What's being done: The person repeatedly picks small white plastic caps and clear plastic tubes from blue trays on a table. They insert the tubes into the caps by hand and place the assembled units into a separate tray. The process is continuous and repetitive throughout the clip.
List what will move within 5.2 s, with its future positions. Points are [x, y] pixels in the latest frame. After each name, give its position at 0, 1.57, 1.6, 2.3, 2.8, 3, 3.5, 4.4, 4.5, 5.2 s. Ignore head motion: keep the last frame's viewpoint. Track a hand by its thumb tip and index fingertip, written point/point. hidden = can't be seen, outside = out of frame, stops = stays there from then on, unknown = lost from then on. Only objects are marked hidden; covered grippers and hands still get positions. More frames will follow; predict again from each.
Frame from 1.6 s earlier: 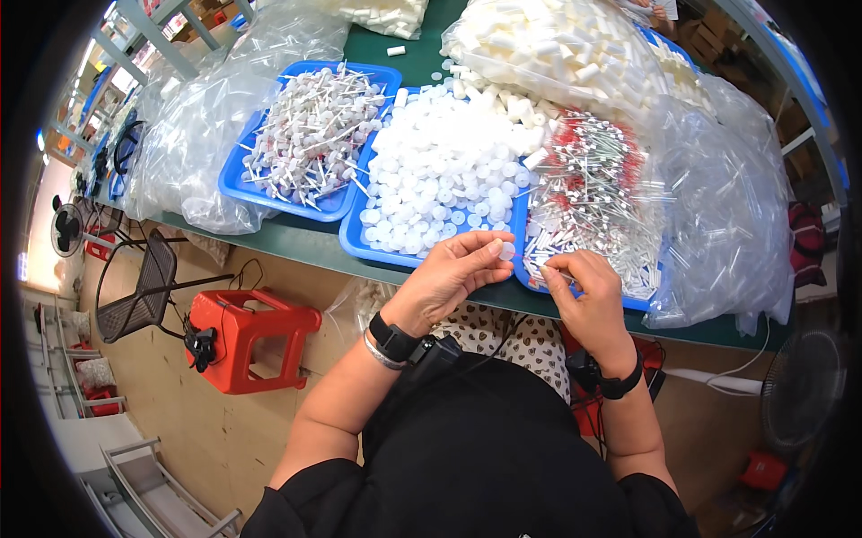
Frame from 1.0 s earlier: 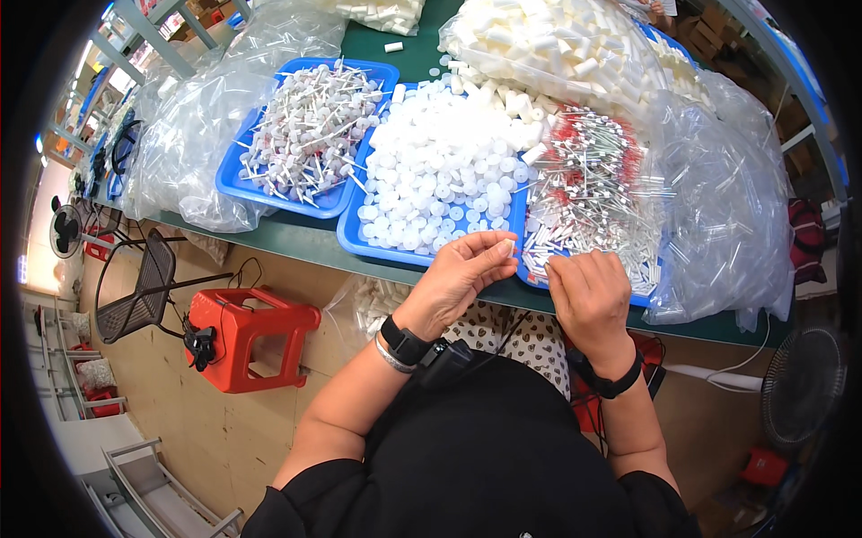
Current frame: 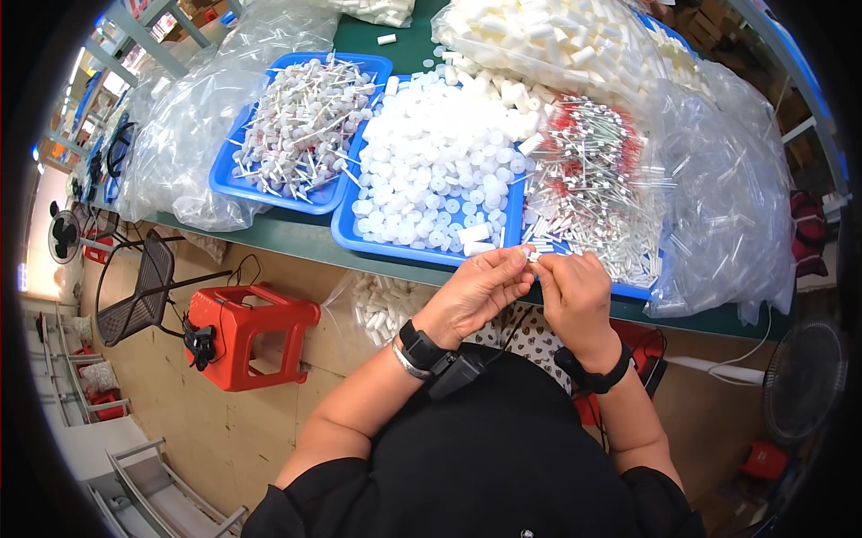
translucent white plastic cap: [528, 256] [500, 223] [500, 223] [520, 238] [524, 240] hidden hidden hidden hidden hidden
thin metal pin with white and red ends: [535, 258] [517, 231] [517, 231] [527, 243] [529, 241] hidden hidden hidden hidden hidden
left hand: [516, 254]/[532, 253] [489, 219]/[501, 214] [488, 219]/[501, 215] [509, 236]/[520, 235] [515, 245]/[523, 238] [443, 181]/[454, 177] [442, 214]/[446, 196] [432, 228]/[430, 217] [437, 225]/[435, 216] [492, 235]/[515, 243]
right hand: [541, 267]/[545, 268] [551, 250]/[554, 243] [551, 250]/[555, 243] [540, 250]/[539, 242] [539, 242]/[532, 251] [544, 241]/[540, 229] [566, 221]/[564, 210] [587, 240]/[587, 241] [589, 234]/[590, 236] [553, 268]/[559, 266]

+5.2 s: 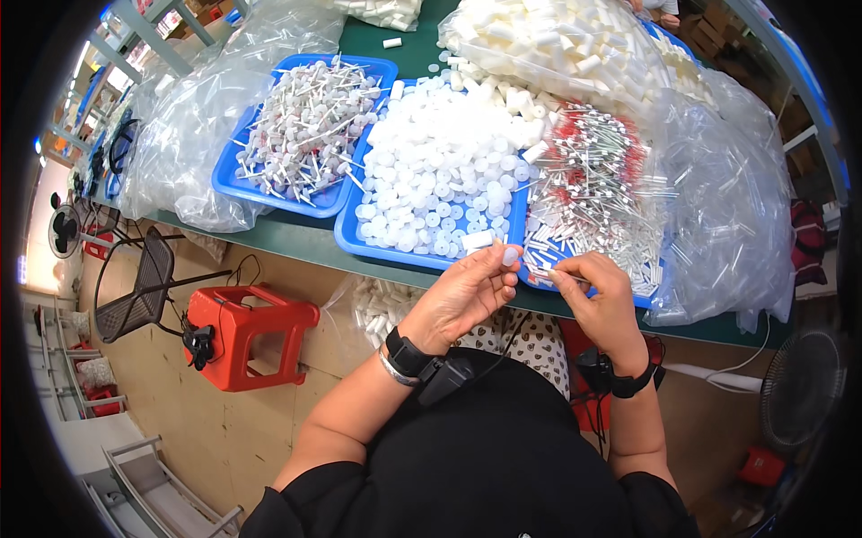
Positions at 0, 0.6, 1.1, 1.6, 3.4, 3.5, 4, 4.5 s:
translucent white plastic cap: [510, 256] [527, 264] [508, 246] [503, 240] hidden hidden hidden hidden
thin metal pin with white and red ends: [545, 272] [536, 269] [522, 259] [523, 252] hidden hidden hidden hidden
left hand: [494, 242]/[517, 250] [517, 261]/[535, 262] [495, 244]/[511, 244] [488, 234]/[502, 235] [441, 229]/[444, 211] [444, 248]/[450, 231] [444, 244]/[449, 234] [451, 196]/[459, 194]
right hand: [555, 276]/[561, 274] [544, 278]/[552, 277] [554, 249]/[551, 250] [549, 252]/[548, 250] [615, 246]/[616, 235] [612, 252]/[610, 246] [609, 249]/[609, 240] [578, 248]/[582, 241]

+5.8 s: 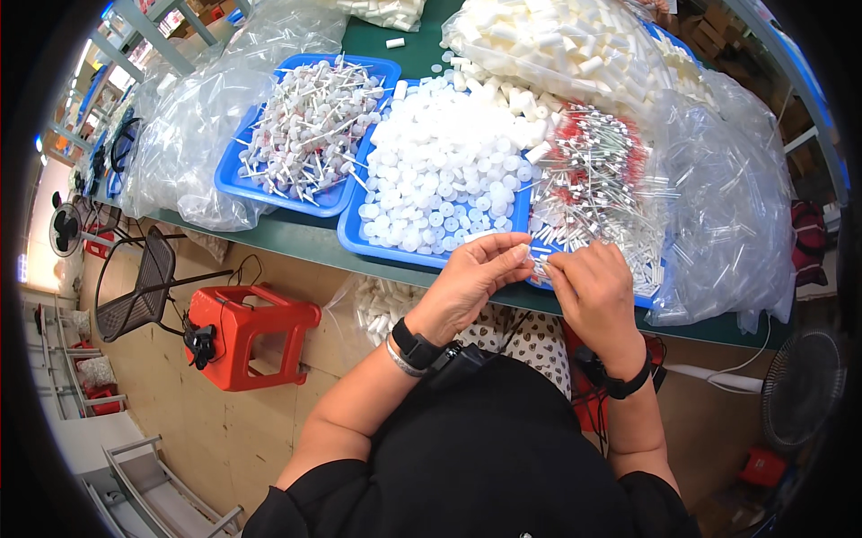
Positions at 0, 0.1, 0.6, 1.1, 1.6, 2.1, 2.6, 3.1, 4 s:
translucent white plastic cap: [527, 249] [533, 252] [528, 244] [500, 233] [507, 233] [503, 232] [522, 242] [472, 189] hidden
thin metal pin with white and red ends: [543, 261] [542, 258] [539, 250] [523, 246] [525, 246] [521, 243] [531, 249] hidden hidden
left hand: [520, 247]/[527, 241] [520, 251]/[535, 247] [512, 241]/[523, 239] [488, 227]/[499, 224] [496, 228]/[505, 225] [492, 228]/[501, 225] [510, 242]/[518, 232] [461, 195]/[470, 185] [454, 234]/[461, 218]
right hand: [556, 268]/[558, 265] [552, 267]/[555, 263] [558, 253]/[553, 248] [558, 255]/[564, 260] [554, 262]/[555, 252] [555, 259]/[555, 250] [549, 257]/[545, 254] [555, 245]/[546, 227] [569, 237]/[574, 238]

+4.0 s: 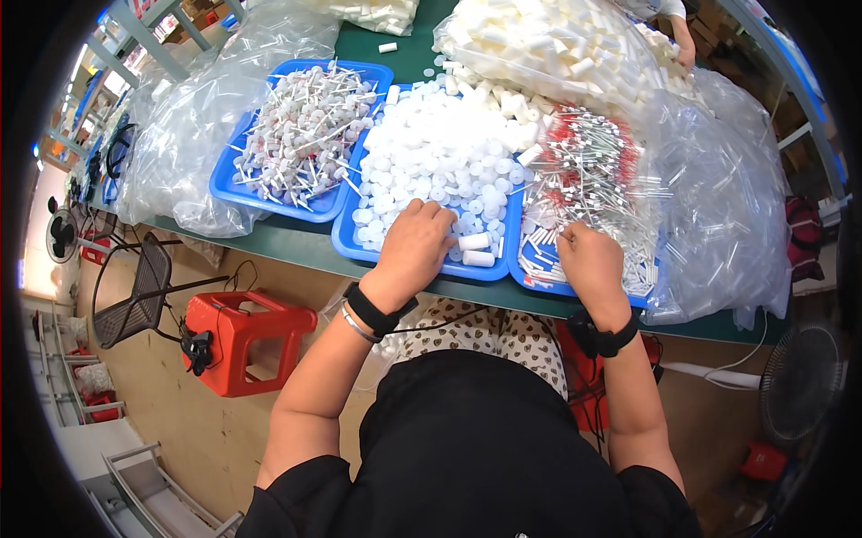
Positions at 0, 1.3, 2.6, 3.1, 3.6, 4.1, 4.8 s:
translucent white plastic cap: hidden [505, 245] [523, 261] [524, 258] [493, 237] stops
thin metal pin with white and red ends: hidden [537, 264] [533, 266] [529, 260] [514, 251] [515, 248] [512, 243]
left hand: [447, 238]/[454, 222] [487, 239]/[509, 242] [513, 256]/[526, 258] [514, 257]/[527, 266] [480, 232]/[492, 235] stops
right hand: [562, 238]/[567, 240] [547, 272]/[551, 269] [542, 271]/[546, 273] [536, 268]/[539, 266] [550, 263]/[550, 255] [539, 260]/[544, 258] [547, 264]/[551, 256]

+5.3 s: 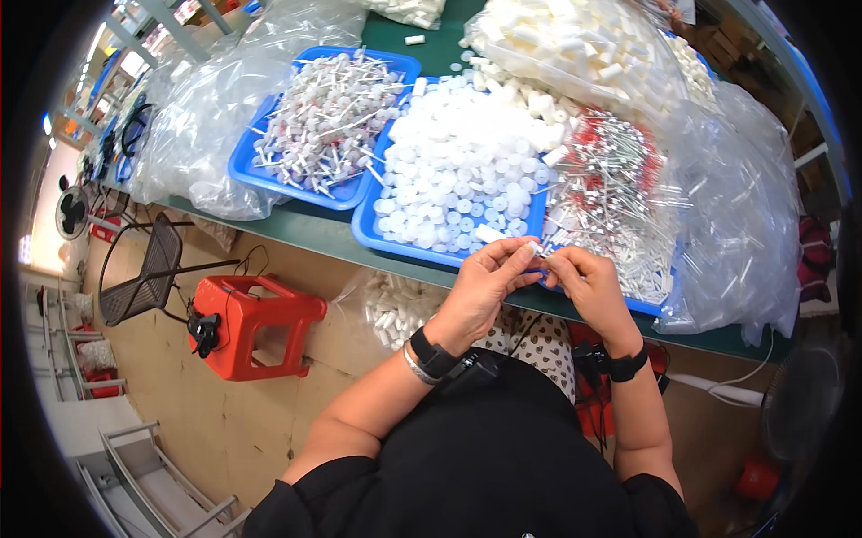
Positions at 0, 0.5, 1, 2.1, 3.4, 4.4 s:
translucent white plastic cap: hidden hidden hidden [472, 206] [533, 261] [544, 261]
thin metal pin with white and red ends: hidden hidden hidden [620, 210] [561, 259] [552, 267]
left hand: [525, 247]/[535, 245] [370, 130]/[381, 123] [456, 234]/[466, 221] [471, 213]/[472, 211] [520, 249]/[537, 250] [533, 260]/[549, 259]
right hand: [552, 260]/[545, 269] [619, 245]/[620, 236] [588, 236]/[594, 238] [616, 222]/[613, 218] [575, 273]/[570, 261] [554, 281]/[555, 280]

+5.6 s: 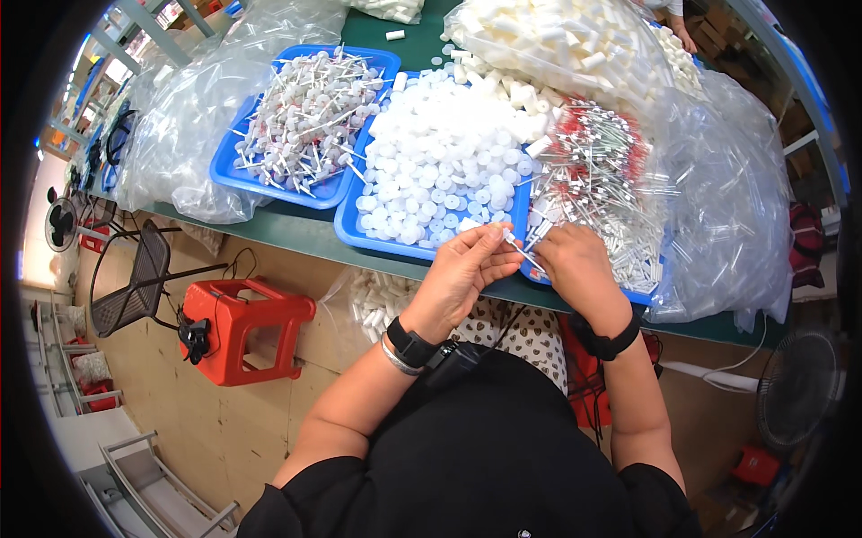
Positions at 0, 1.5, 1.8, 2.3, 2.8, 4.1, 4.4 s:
translucent white plastic cap: [508, 234] [443, 179] hidden hidden hidden hidden hidden
thin metal pin with white and red ends: [527, 254] [453, 190] hidden hidden hidden hidden hidden
translucent white plastic cap: hidden hidden hidden hidden [500, 217] [513, 251] [514, 252]
thin metal pin with white and red ends: hidden hidden hidden [577, 212] [552, 255] [537, 263] [543, 264]
left hand: [492, 227]/[509, 229] [436, 184]/[445, 179] [292, 102]/[245, 98] [442, 221]/[467, 200] [490, 225]/[501, 212] [503, 247]/[516, 240] [505, 251]/[517, 244]
right hand: [547, 257]/[547, 255] [553, 220]/[558, 223] [568, 217]/[579, 216] [576, 221]/[581, 217] [555, 261]/[562, 256] [548, 273]/[554, 266] [551, 271]/[559, 272]

